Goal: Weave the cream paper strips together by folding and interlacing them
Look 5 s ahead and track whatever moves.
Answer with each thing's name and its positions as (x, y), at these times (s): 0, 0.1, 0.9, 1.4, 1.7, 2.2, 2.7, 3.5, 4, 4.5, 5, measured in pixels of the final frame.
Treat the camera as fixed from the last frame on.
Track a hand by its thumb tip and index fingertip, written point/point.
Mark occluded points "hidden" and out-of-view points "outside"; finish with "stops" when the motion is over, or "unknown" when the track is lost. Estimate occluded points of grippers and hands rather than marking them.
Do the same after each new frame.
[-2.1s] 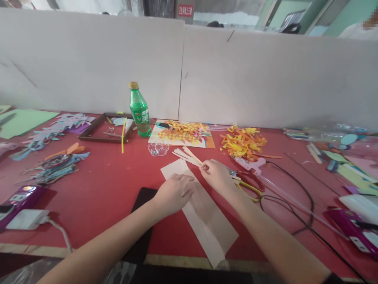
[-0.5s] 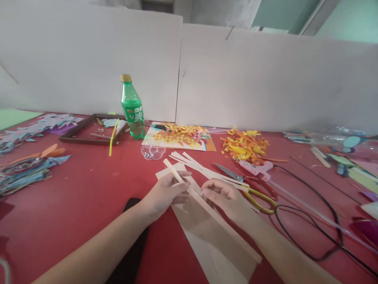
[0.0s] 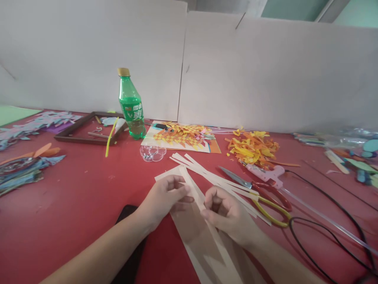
cream paper strip: (207, 219) (207, 221) (221, 229) (220, 232) (212, 221) (206, 211) (198, 198) (177, 179) (226, 225) (210, 228) (208, 221)
left hand: (194, 186)/(189, 184) (188, 180)/(185, 182) (205, 201)/(196, 204) (203, 196)/(195, 202) (182, 173)/(178, 183) (204, 198)/(197, 201) (198, 192)/(192, 195) (190, 186)/(182, 193) (215, 228)/(209, 233) (198, 190)/(192, 193) (202, 197)/(194, 179)
right hand: (201, 210)/(207, 207) (201, 210)/(206, 206) (201, 202)/(206, 208) (202, 206)/(207, 210) (205, 209)/(209, 212) (205, 208)/(209, 210) (207, 209)/(211, 212) (218, 187)/(219, 197) (215, 197)/(222, 211) (203, 203)/(205, 214) (202, 208)/(202, 202)

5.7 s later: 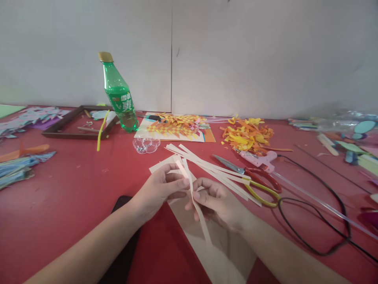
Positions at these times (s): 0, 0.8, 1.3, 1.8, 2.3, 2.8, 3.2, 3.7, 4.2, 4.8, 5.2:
cream paper strip: (196, 203) (201, 209) (197, 211) stops
left hand: (191, 179)/(185, 170) (196, 192)/(195, 197) (195, 193)/(190, 202) (194, 190)/(191, 198) (195, 189)/(191, 200) (196, 190)/(188, 200) (196, 190)/(190, 201) (194, 187)/(186, 197) (196, 191)/(187, 202) (194, 186)/(187, 198) (198, 196)/(196, 204)
right hand: (192, 190)/(195, 193) (194, 188)/(198, 192) (196, 190)/(202, 196) (196, 189)/(200, 200) (197, 187)/(200, 198) (196, 190)/(203, 199) (197, 187)/(201, 196) (197, 189)/(203, 198) (198, 189)/(202, 201) stops

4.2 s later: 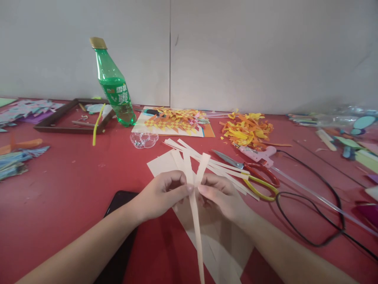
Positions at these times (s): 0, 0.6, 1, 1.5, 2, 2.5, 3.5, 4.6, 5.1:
left hand: (194, 186)/(186, 197) (193, 181)/(185, 193) (197, 191)/(194, 199) (195, 186)/(188, 196) (194, 184)/(195, 194) (197, 189)/(196, 198) (195, 190)/(193, 196) (194, 187)/(192, 197) (196, 193)/(195, 199)

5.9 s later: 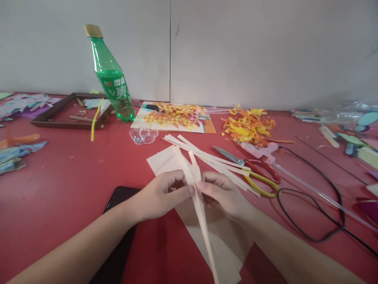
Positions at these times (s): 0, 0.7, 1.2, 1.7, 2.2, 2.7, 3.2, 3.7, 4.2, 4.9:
cream paper strip: (197, 197) (197, 198) (196, 196) (197, 196) (198, 192) (195, 191) (195, 186) (192, 182) (191, 181) (190, 179)
left hand: (199, 191)/(198, 195) (198, 192)/(198, 199) (196, 186)/(191, 194) (199, 190)/(199, 197) (197, 185)/(198, 196) (197, 187)/(193, 199) (200, 190)/(202, 201) (197, 186)/(198, 197) (199, 187)/(199, 204) (196, 186)/(196, 201)

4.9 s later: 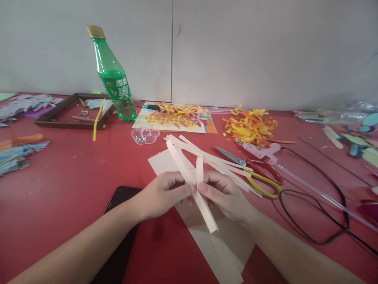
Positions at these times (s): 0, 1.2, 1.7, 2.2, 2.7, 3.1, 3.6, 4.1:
cream paper strip: (191, 180) (191, 183) (192, 178) (191, 173) (189, 173) (191, 168) (190, 166) (194, 167)
left hand: (198, 186)/(198, 201) (200, 194)/(200, 213) (199, 194)/(194, 205) (198, 193)/(193, 205) (199, 190)/(198, 202) (198, 189)/(195, 202) (196, 185)/(191, 199) (197, 188)/(193, 201)
right hand: (197, 184)/(203, 195) (200, 181)/(206, 193) (199, 186)/(203, 197) (200, 188)/(202, 201) (201, 185)/(204, 199) (199, 184)/(208, 199) (200, 183)/(207, 197) (204, 178)/(206, 194)

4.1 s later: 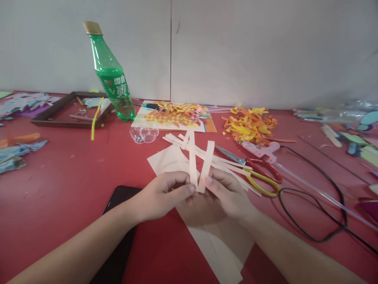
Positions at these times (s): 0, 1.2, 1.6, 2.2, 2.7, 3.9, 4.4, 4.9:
cream paper strip: (193, 166) (180, 110) (198, 134) (206, 144) (205, 148) (223, 157) stops
left hand: (197, 187)/(193, 200) (200, 195)/(192, 209) (195, 189)/(187, 204) (194, 187)/(187, 201) (193, 188)/(186, 202) (188, 178)/(185, 192) (185, 175)/(182, 184) (185, 176)/(184, 184)
right hand: (204, 177)/(205, 193) (191, 107)/(189, 112) unknown

